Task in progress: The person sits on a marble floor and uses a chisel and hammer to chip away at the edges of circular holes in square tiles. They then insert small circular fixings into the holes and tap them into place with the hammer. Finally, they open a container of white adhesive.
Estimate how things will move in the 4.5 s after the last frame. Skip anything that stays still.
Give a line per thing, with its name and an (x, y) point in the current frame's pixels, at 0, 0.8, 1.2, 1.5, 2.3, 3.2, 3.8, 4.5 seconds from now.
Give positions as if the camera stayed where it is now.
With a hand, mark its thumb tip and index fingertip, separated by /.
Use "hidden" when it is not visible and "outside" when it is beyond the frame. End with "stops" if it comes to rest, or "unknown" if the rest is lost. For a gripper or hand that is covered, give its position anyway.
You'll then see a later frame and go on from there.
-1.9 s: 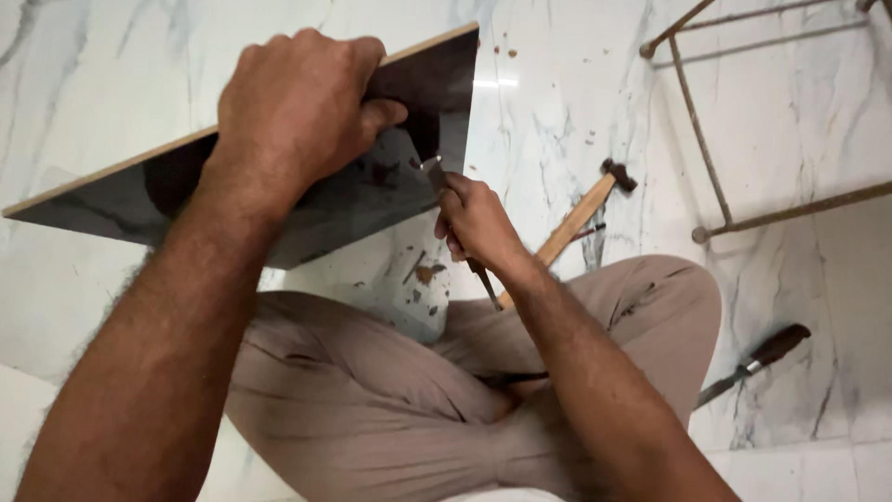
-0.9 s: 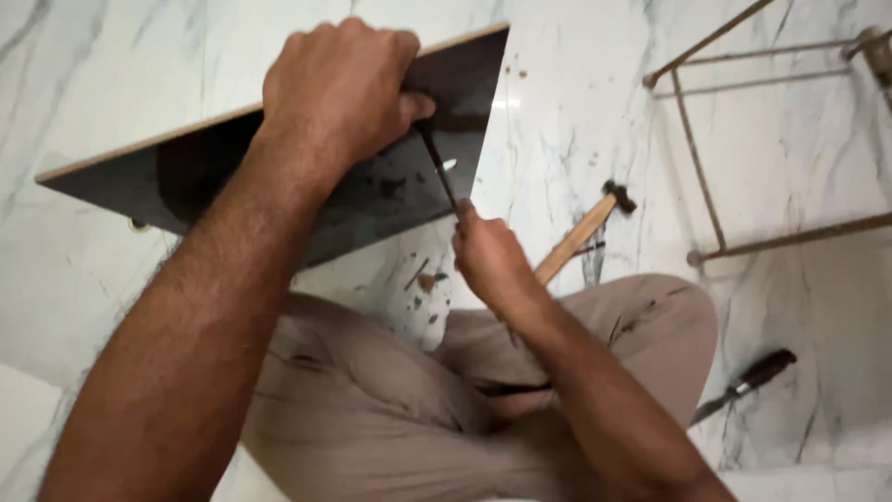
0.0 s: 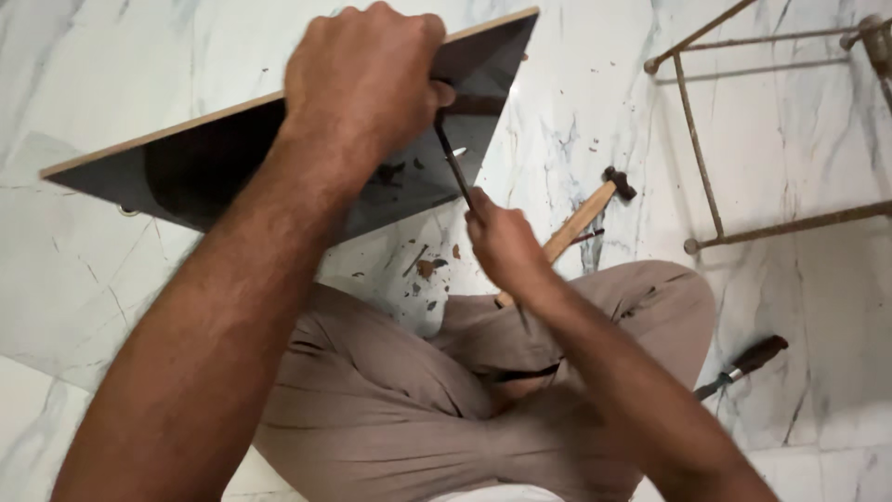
square tile with black back, hinges and a bare hole: (379, 179) (371, 185) (362, 189) (359, 189) (357, 189) (364, 192) (365, 188) (398, 157)
long metal file: (481, 223) (478, 231) (474, 228) (477, 229) (482, 250) (475, 203) (474, 188) (508, 163)
left hand: (444, 97)/(421, 59) (442, 111)/(405, 70) (444, 114)/(406, 69) (440, 112)/(403, 71) (433, 112)/(395, 71) (438, 99)/(404, 59) (434, 106)/(429, 48) (350, 145)/(223, 49)
right hand: (471, 215)/(469, 193) (469, 200)/(461, 218) (468, 194)/(461, 206) (473, 194)/(456, 203) (477, 214)/(462, 225) (500, 242)/(490, 195) (497, 225)/(494, 187) (513, 187)/(516, 155)

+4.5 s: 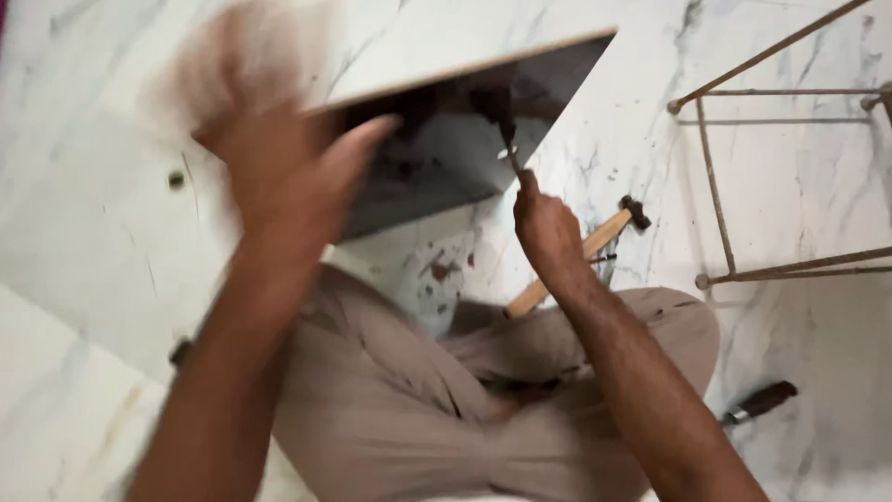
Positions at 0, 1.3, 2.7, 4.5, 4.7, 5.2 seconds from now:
square tile with black back, hinges and a bare hole: (418, 151) (446, 157) hidden (412, 130) stops
long metal file: (520, 176) (460, 258) (439, 227) (443, 248) stops
left hand: (376, 137)/(278, 42) (452, 121)/(443, 82) unknown
right hand: (523, 198)/(527, 169) (467, 274)/(463, 251) (464, 261)/(447, 221) (436, 212)/(423, 220) (440, 223)/(427, 233) (432, 209)/(423, 226)

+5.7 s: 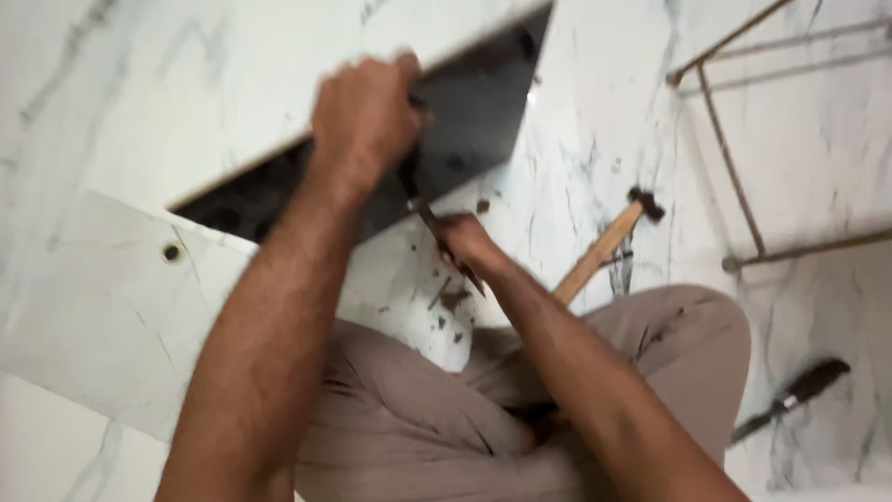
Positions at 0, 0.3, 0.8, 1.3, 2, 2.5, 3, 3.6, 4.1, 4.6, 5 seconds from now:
square tile with black back, hinges and a bare hole: (411, 153) (447, 94) (385, 169) (376, 185) (450, 156) (476, 157) (478, 152) (462, 167) (459, 156) stops
long metal file: (445, 244) (506, 221) (496, 220) (511, 192) (477, 210) (489, 225) (498, 221) (518, 229) (489, 219) (482, 198) (482, 203)
left hand: (429, 117)/(408, 83) (363, 125)/(334, 92) (282, 190)/(181, 164) (509, 125)/(489, 128) (319, 204)/(295, 191) (423, 167)/(402, 136) (433, 156)/(413, 135) (429, 160)/(409, 139) (433, 153)/(414, 130) stops
right hand: (435, 223)/(433, 242) (503, 195)/(486, 194) (499, 199)/(483, 198) (516, 183)/(502, 188) (484, 211)/(469, 186) (497, 221)/(478, 186) (503, 204)/(483, 167) (517, 201)/(483, 180) (496, 199)/(471, 170) (482, 178)/(466, 176) (486, 179)/(466, 173)

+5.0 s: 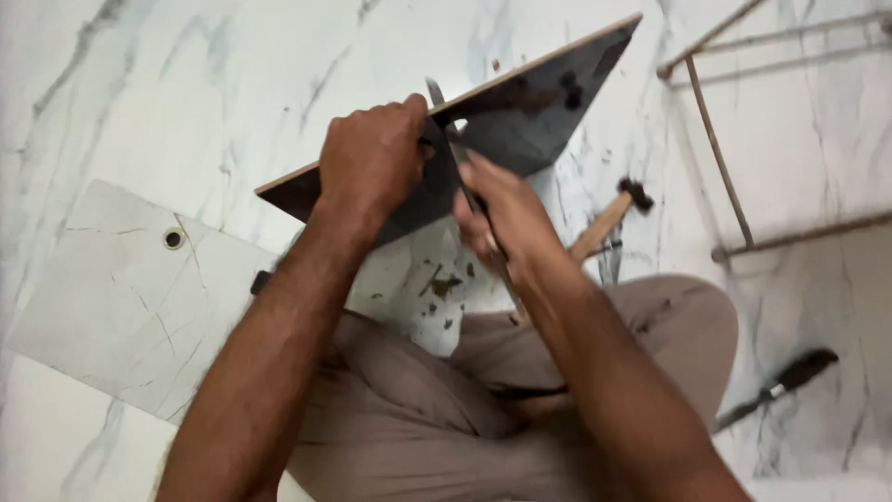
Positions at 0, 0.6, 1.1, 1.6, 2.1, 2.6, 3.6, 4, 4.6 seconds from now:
square tile with black back, hinges and a bare hole: (449, 156) (449, 171) (452, 165) (450, 174) (451, 159) (444, 166) (432, 171) (433, 160) (427, 173)
long metal file: (474, 202) (496, 216) (496, 202) (510, 209) (497, 193) (480, 219) (468, 197) (467, 200) (471, 206)
left hand: (425, 158)/(409, 133) (431, 154)/(415, 133) (431, 155)/(415, 135) (430, 156)/(411, 134) (429, 148)/(413, 125) (425, 153)/(405, 130) (414, 159)/(394, 140) (414, 150)/(387, 123) (407, 152)/(384, 131)
right hand: (476, 179)/(459, 174) (494, 175)/(476, 179) (496, 158)/(472, 162) (505, 167)/(468, 162) (500, 166)/(470, 168) (474, 175)/(453, 159) (453, 184)/(451, 153) (452, 181)/(445, 157) (459, 166)/(440, 168)

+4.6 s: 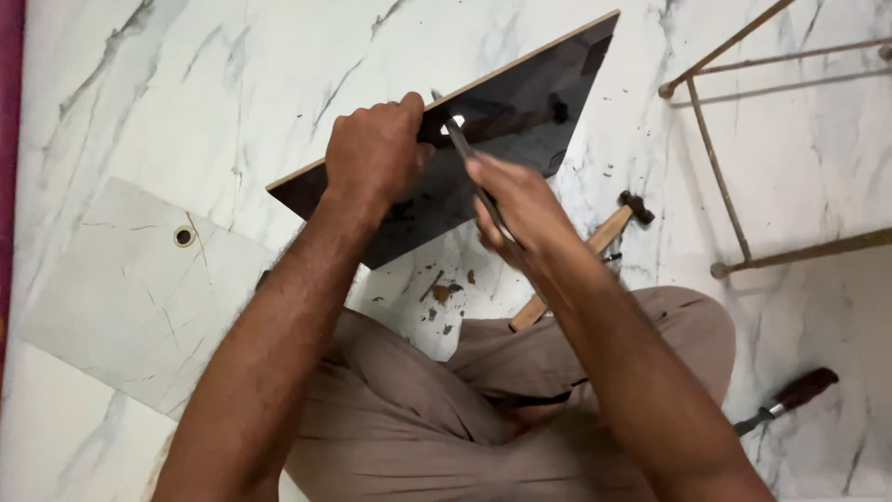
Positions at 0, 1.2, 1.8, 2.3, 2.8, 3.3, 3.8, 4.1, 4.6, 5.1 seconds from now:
square tile with black back, hinges and a bare hole: (443, 165) (442, 165) (444, 163) (431, 170) (433, 150) (408, 173) (412, 156) stops
long metal file: (485, 195) (514, 214) (463, 145) (442, 157) (577, 285) (547, 224) (551, 213) stops
left hand: (425, 144)/(404, 124) (421, 152)/(394, 128) (428, 161)/(401, 138) (411, 159)/(383, 136) (396, 149)/(396, 154) (389, 249)/(400, 218) (409, 252)/(400, 220) (437, 258)/(437, 256) (430, 254)/(417, 255) (199, 282)/(200, 284)
right hand: (475, 154)/(457, 159) (506, 178)/(481, 177) (481, 197)/(472, 158) (480, 200)/(455, 148) (556, 275)/(569, 250) (544, 247)/(562, 226) (538, 248)/(553, 232) (587, 239)/(584, 225) (763, 273)/(760, 262) (587, 247)/(590, 244)

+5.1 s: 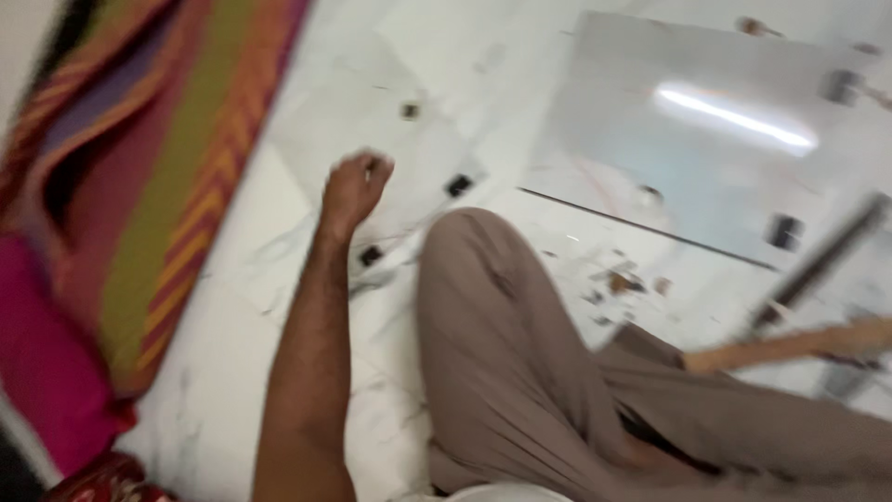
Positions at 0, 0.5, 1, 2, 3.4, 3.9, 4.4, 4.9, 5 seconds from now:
small round metal fixing: hidden hidden hidden (373, 191) (600, 227) (595, 223) (593, 219) stops
left hand: (393, 167)/(388, 168) (393, 261)/(368, 238) (404, 250)/(386, 233) (381, 191)/(381, 182) (593, 194)/(581, 194) (591, 229)/(590, 210) (583, 227)/(588, 206) stops
right hand: (775, 339)/(773, 337) (761, 389)/(783, 404) (539, 356)/(547, 343) (566, 332)/(571, 321) (591, 234)/(601, 219) (597, 233)/(604, 212) (597, 232)/(603, 211) (595, 229)/(609, 222) (597, 226)/(610, 220)

